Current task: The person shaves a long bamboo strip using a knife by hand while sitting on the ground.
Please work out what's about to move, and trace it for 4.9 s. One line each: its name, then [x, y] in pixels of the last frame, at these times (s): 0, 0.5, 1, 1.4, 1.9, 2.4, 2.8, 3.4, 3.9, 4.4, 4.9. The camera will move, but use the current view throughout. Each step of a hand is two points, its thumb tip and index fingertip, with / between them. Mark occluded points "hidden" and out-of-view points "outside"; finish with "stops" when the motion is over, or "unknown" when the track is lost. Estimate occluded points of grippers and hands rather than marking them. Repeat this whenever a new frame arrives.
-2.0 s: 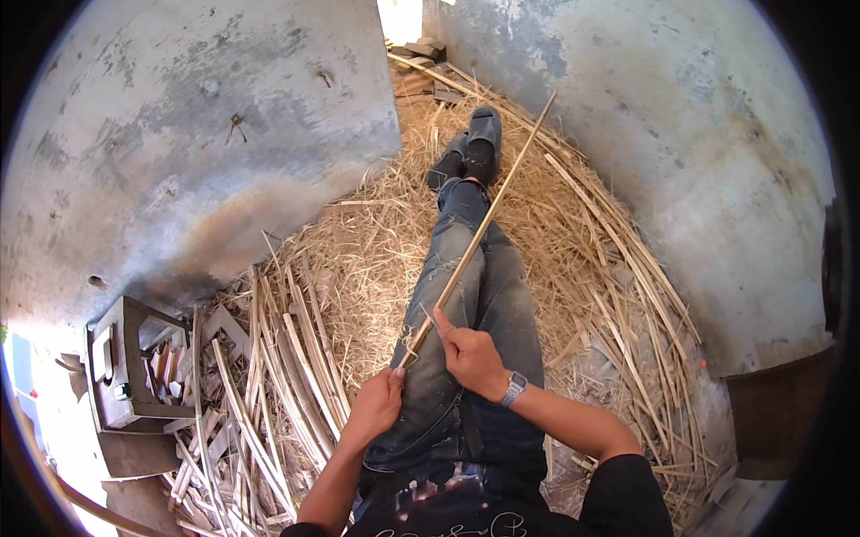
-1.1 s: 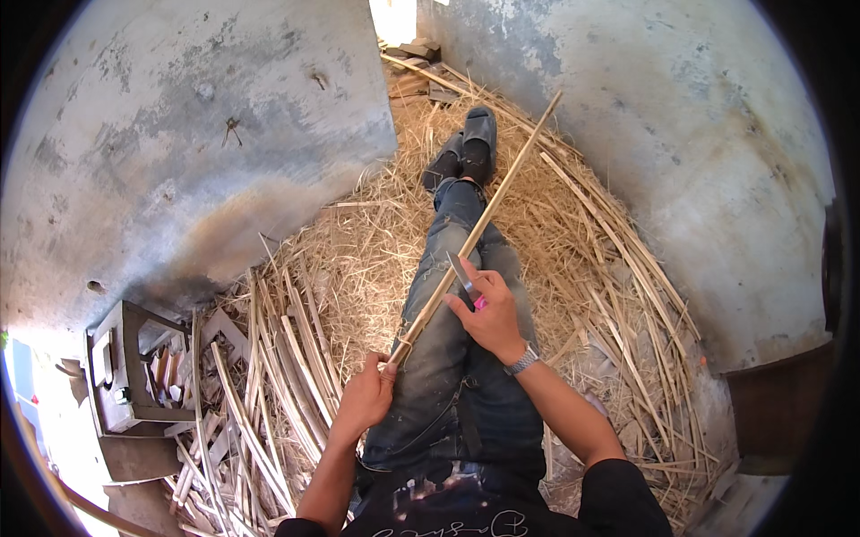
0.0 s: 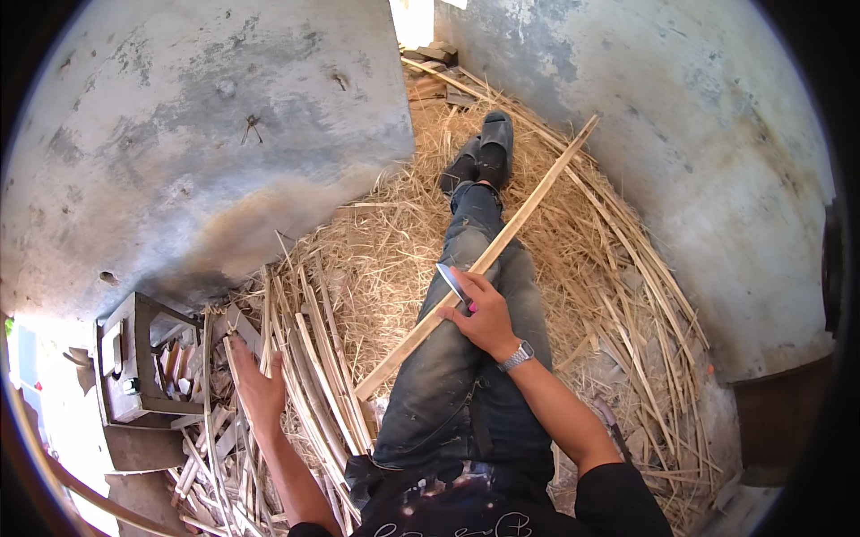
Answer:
long bamboo strip: [484, 260] [489, 261] [495, 246] [490, 249] [480, 231] [479, 198] [294, 257] [426, 358] [423, 357] [424, 357] [433, 358]
knife with pink handle: [460, 291] [451, 309] [439, 338] [442, 324] [485, 310] [522, 306] [520, 323] [505, 275] [477, 320] [456, 332] [476, 286]
left hand: [281, 352]/[254, 340] [396, 385]/[394, 383] [402, 383]/[399, 384] [408, 377]/[405, 383] [444, 379]/[453, 382] [440, 372]/[411, 334] [446, 345]/[444, 308] [431, 380]/[420, 382] [430, 377]/[424, 382] [433, 377]/[424, 384] [439, 382]/[433, 391]
right hand: [440, 312]/[453, 269] [459, 324]/[447, 299] [454, 342]/[440, 321] [455, 343]/[441, 318] [456, 315]/[468, 281] [505, 336]/[497, 282] [522, 337]/[495, 312] [506, 298]/[501, 277] [486, 332]/[482, 311] [459, 336]/[481, 349] [474, 295]/[497, 310]

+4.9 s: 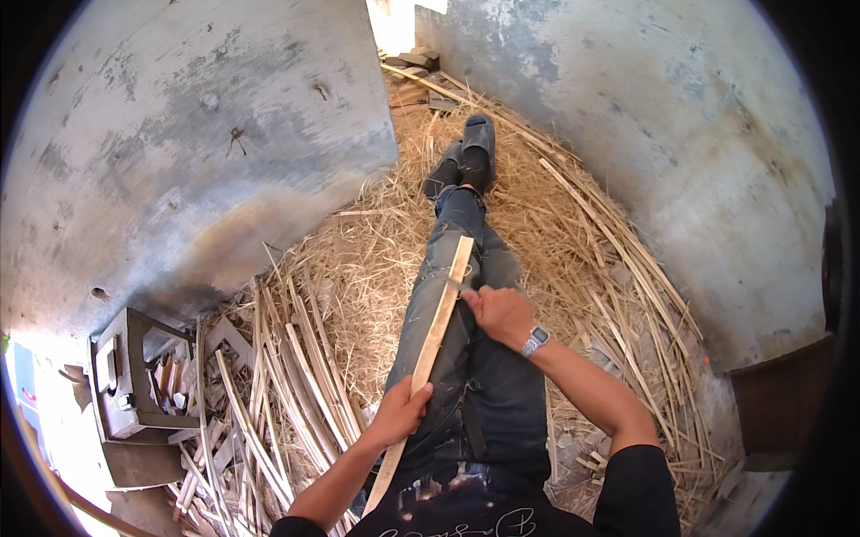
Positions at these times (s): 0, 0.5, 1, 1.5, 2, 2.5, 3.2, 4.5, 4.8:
knife with pink handle: [465, 289] [448, 319] [473, 259] [458, 276] [448, 336] [446, 338] [480, 260] [457, 308] [529, 234]
left hand: [431, 386]/[425, 395] [426, 393]/[423, 401] [429, 391]/[426, 399] [424, 391]/[420, 402] [427, 394]/[427, 403] [429, 394]/[425, 404] [429, 398]/[426, 408] [425, 400]/[418, 409] [429, 406]/[425, 420]
right hand: [463, 298]/[487, 312] [453, 314]/[481, 322] [468, 273]/[495, 281] [465, 273]/[492, 280] [451, 331]/[481, 339] [446, 342]/[474, 346] [483, 265]/[506, 277] [458, 311]/[481, 317] [521, 235]/[532, 259]

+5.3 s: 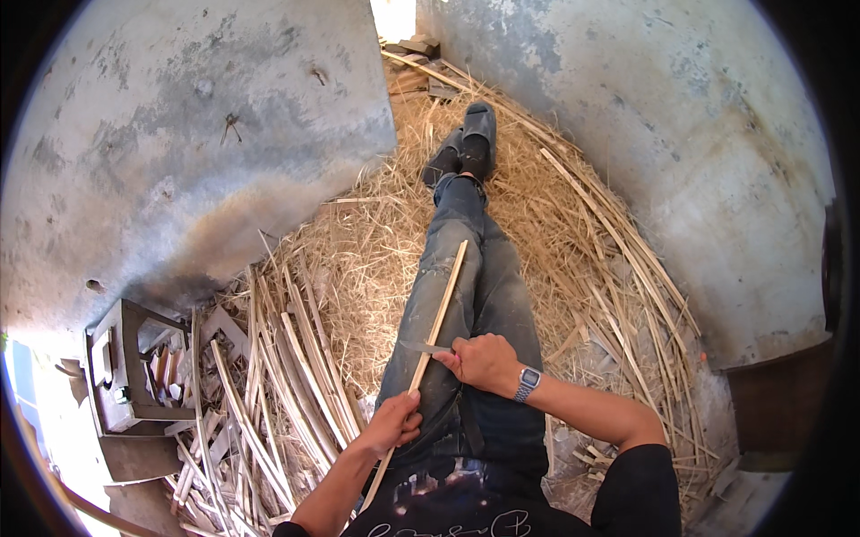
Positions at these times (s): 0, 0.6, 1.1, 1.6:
knife with pink handle: [435, 350] [435, 344] [446, 308] [439, 344]
right hand: [436, 356]/[467, 359] [440, 337]/[471, 338] [456, 296]/[487, 298] [441, 344]/[475, 349]

